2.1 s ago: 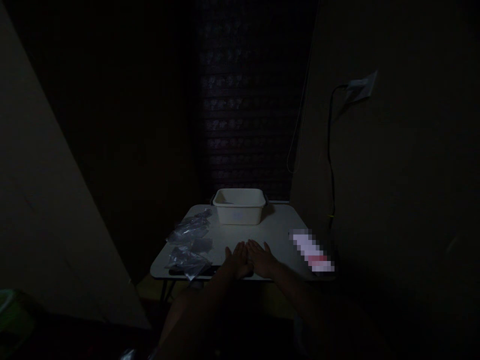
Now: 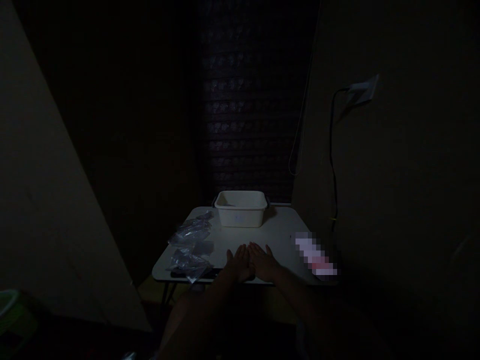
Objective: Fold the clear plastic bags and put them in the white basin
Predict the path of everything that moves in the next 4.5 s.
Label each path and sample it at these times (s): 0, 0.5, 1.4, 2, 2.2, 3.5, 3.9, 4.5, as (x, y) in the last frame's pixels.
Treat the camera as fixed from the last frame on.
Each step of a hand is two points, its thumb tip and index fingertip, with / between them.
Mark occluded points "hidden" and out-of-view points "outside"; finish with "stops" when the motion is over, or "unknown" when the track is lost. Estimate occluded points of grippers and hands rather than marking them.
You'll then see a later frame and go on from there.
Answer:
clear plastic bag: hidden hidden hidden hidden hidden (251, 256) (251, 252) (247, 246)

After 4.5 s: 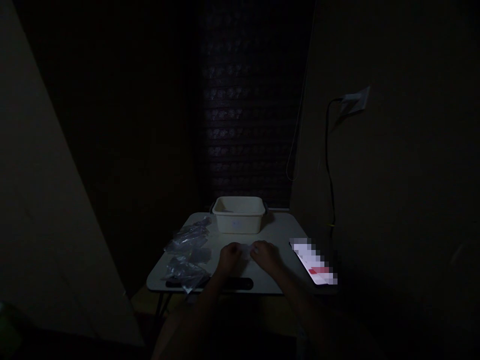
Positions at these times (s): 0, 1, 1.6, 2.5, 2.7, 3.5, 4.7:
clear plastic bag: (245, 253) (249, 248) (251, 252) (252, 258) (252, 260) (254, 262) (254, 263)
left hand: (240, 250)/(243, 249) (240, 244)/(240, 252) (241, 249)/(240, 245) (242, 256)/(242, 249) (240, 252)/(241, 250) (248, 266)/(246, 267) (259, 279)/(252, 255)
right hand: (253, 250)/(251, 249) (256, 243)/(253, 245) (255, 243)/(252, 242) (254, 253)/(252, 245) (257, 258)/(251, 246) (266, 255)/(263, 252) (255, 268)/(256, 255)

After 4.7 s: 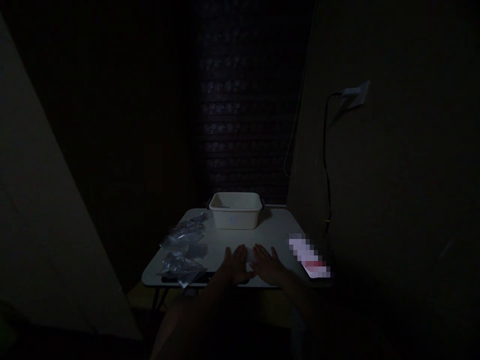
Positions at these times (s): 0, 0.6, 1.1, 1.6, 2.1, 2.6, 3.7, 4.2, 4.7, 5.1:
clear plastic bag: (251, 258) (249, 260) (252, 257) (250, 257) (252, 256) (247, 253) (245, 206) (244, 218) (243, 209) (243, 209)
left hand: (255, 273)/(248, 250) (255, 274)/(249, 249) (256, 272)/(248, 250) (256, 273)/(247, 251) (241, 251)/(240, 248) (233, 242)/(233, 240) (228, 224)/(232, 222) (228, 228)/(231, 225) (228, 220)/(232, 212) (218, 222)/(219, 209)
right hand: (251, 263)/(252, 250) (252, 264)/(248, 248) (252, 263)/(257, 248) (250, 263)/(252, 249) (261, 245)/(260, 246) (256, 246)/(255, 248) (247, 201)/(247, 202) (247, 216)/(247, 213) (254, 203)/(251, 204) (259, 221)/(254, 221)

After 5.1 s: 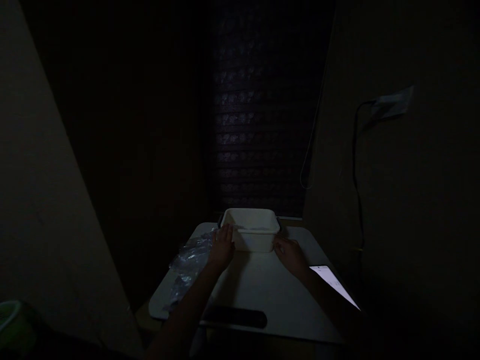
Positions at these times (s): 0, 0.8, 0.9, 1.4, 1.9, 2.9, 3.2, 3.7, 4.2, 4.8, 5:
clear plastic bag: (184, 286) (197, 287) (198, 286) (240, 269) (258, 267) (267, 274) (260, 276) (261, 277) (266, 279) (271, 280) (271, 279)
left hand: (232, 244)/(233, 229) (199, 286)/(197, 286) (199, 282)/(198, 285) (237, 258)/(239, 253) (254, 274)/(261, 253) (252, 268)/(254, 270) (249, 276)/(245, 265) (247, 289)/(244, 275) (251, 290)/(250, 283) (254, 282)/(255, 288) (253, 282)/(252, 290)

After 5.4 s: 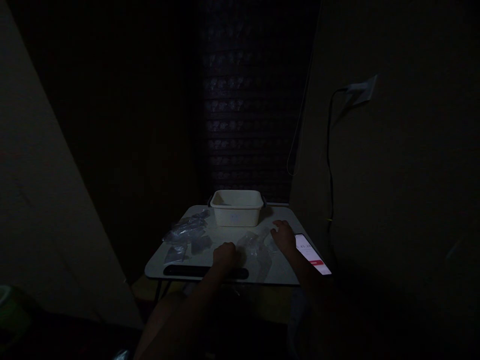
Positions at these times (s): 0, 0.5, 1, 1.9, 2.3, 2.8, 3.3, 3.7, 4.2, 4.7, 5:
clear plastic bag: (254, 251) (253, 251) (253, 254) (245, 256) (244, 258) (244, 258) (245, 258) stops
left hand: (238, 253)/(233, 254) (241, 258)/(241, 257) (249, 264)/(249, 258) (254, 268)/(238, 248) (232, 250)/(231, 243) (228, 239)/(230, 240) (227, 237)/(232, 235) (226, 238)/(230, 227) (253, 272)/(253, 257) (254, 268)/(254, 254) unknown
right hand: (274, 229)/(273, 223) (265, 255)/(266, 253) (268, 247)/(266, 249) (255, 259)/(253, 249) (257, 269)/(254, 253) (259, 271)/(255, 254) (259, 272)/(254, 254) (258, 271)/(254, 254) (268, 250)/(260, 245) (265, 244)/(258, 238) (268, 248)/(262, 245)

